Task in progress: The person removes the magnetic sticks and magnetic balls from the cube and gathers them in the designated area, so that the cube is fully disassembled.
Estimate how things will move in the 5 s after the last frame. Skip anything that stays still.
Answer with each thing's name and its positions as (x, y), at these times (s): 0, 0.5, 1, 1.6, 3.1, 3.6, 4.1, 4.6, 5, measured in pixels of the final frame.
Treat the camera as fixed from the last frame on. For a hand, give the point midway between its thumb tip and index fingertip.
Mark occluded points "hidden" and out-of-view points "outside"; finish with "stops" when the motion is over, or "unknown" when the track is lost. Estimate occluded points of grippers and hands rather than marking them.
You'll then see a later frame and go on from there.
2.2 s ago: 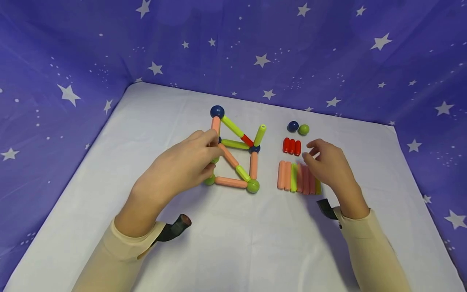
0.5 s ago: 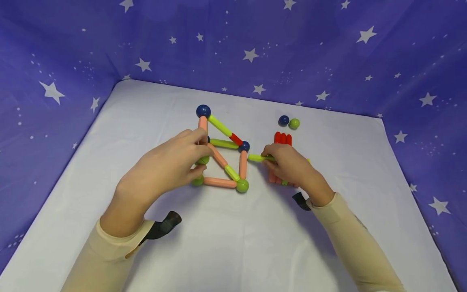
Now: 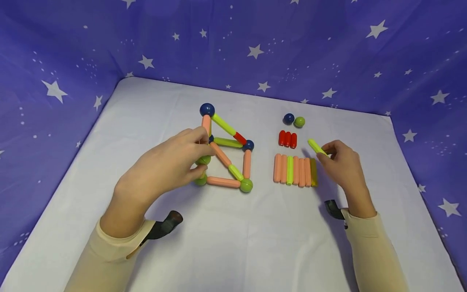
long lime green magnetic stick: (317, 148) (322, 172) (318, 174) (314, 175) stops
long lime green magnetic stick: (224, 125) (224, 125) (224, 125) (224, 125) (325, 160) (325, 174) (323, 174) stops
right hand: (320, 153) (323, 172) (316, 166) (227, 130) (322, 151) (327, 164) (295, 153) (245, 141) (238, 148)

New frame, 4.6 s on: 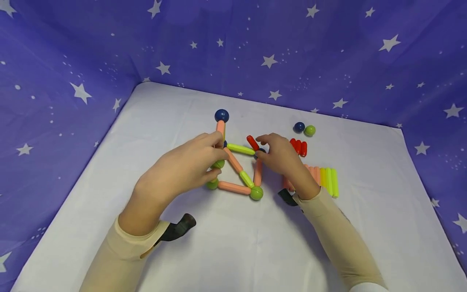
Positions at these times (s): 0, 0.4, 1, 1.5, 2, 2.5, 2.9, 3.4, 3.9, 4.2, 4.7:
short red magnetic stick: (252, 143) (251, 150) (262, 152) (306, 138) (310, 151) stops
green magnetic ball: (217, 163) (218, 162) (219, 164) (215, 163) (216, 163) (217, 162) (215, 163) (216, 163) (241, 147) (250, 153) (252, 151)
long pink magnetic stick: (220, 128) (220, 128) (220, 128) (220, 128) (220, 128) (220, 128) (220, 128) (217, 136) (212, 143) (223, 148) (224, 147)
long yellow magnetic stick: hidden hidden hidden hidden hidden (215, 175) (213, 176) (211, 177) (237, 165) (244, 166) (249, 163)
long pink magnetic stick: hidden hidden hidden hidden hidden hidden hidden hidden (207, 155) (216, 157) (218, 155)
dark blue magnetic ball: (222, 116) (222, 116) (222, 116) (222, 116) (222, 116) (222, 116) (222, 116) (216, 116) (184, 139) (195, 142) (196, 139)
long yellow magnetic stick: (227, 134) (227, 134) (227, 134) (227, 134) (227, 134) (227, 134) (227, 134) (208, 143) (190, 152) (198, 157) (199, 157)
magnetic stick and ball cube frame: (236, 166) (236, 167) (237, 169) (236, 170) (237, 169) (232, 164) (237, 162) (232, 160) (216, 152) (223, 153) (224, 152)
left hand: (217, 171) (218, 170) (219, 172) (218, 169) (218, 170) (207, 146) (218, 107) (215, 112) (188, 137) (200, 145) (201, 142)
right hand: (257, 147) (250, 153) (261, 155) (306, 143) (308, 147) (216, 167) (205, 165) (207, 166) (235, 152) (241, 156) (243, 154)

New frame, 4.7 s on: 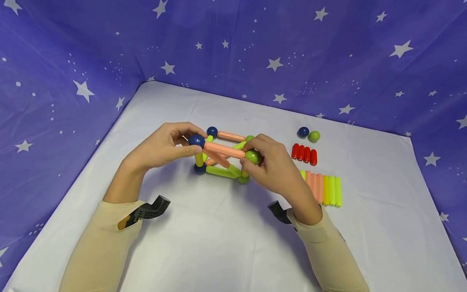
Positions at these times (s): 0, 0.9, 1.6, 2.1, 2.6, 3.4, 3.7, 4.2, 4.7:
green magnetic ball: (252, 157) (279, 141) (337, 145) (326, 139) stops
long pink magnetic stick: (225, 150) (225, 150) (225, 150) (225, 150) (225, 150) (224, 152) (218, 179) (311, 176) (347, 188)
right hand: (243, 158) (272, 140) (333, 143) (325, 138) (329, 135) (220, 155) (216, 181) (309, 178) (350, 187)

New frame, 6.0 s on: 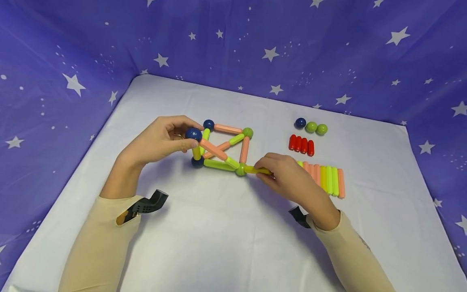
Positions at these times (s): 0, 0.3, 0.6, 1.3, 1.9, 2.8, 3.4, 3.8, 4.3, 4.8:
long yellow magnetic stick: (258, 170) (262, 180) (269, 190) (354, 172) (347, 182) (343, 184) (337, 187) stops
long pink magnetic stick: (214, 150) (214, 150) (214, 150) (214, 150) (214, 150) (214, 150) (212, 151) (213, 152) (217, 150) (268, 143)
right hand: (254, 175) (263, 186) (272, 194) (353, 172) (345, 179) (303, 163) (205, 151) (202, 153) (211, 152) (265, 136)

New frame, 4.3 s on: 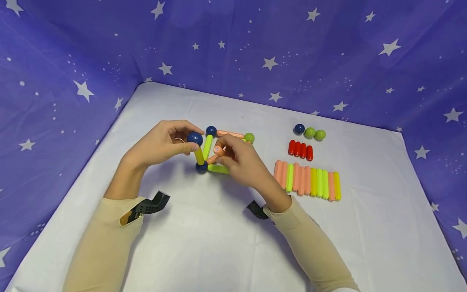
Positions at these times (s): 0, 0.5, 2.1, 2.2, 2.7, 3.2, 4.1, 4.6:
long pink magnetic stick: (220, 152) (268, 145) (340, 185) stops
short lime green magnetic stick: (236, 166) (236, 166) (236, 166) (236, 166) (234, 167) (245, 180) (311, 156) (311, 154)
right hand: (214, 155) (265, 140) unknown

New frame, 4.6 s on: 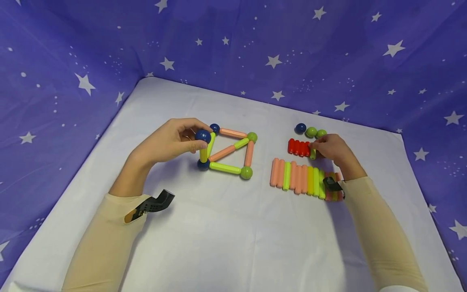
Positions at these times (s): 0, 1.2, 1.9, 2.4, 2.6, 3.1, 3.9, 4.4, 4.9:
dark blue magnetic ball: (203, 137) (202, 140) (235, 135) (338, 138) (344, 142) (333, 137) (339, 137) stops
long yellow magnetic stick: (204, 154) (203, 155) (207, 151) (207, 152) (207, 152) (206, 152) (209, 156) (210, 156) (226, 157)
left hand: (207, 140) (205, 151) (207, 156) (208, 157) (208, 157) (206, 159) (208, 169) stops
right hand: (312, 147) (259, 136) (234, 135) (334, 133) (341, 140) (331, 136) (289, 140) (204, 156) (226, 152)

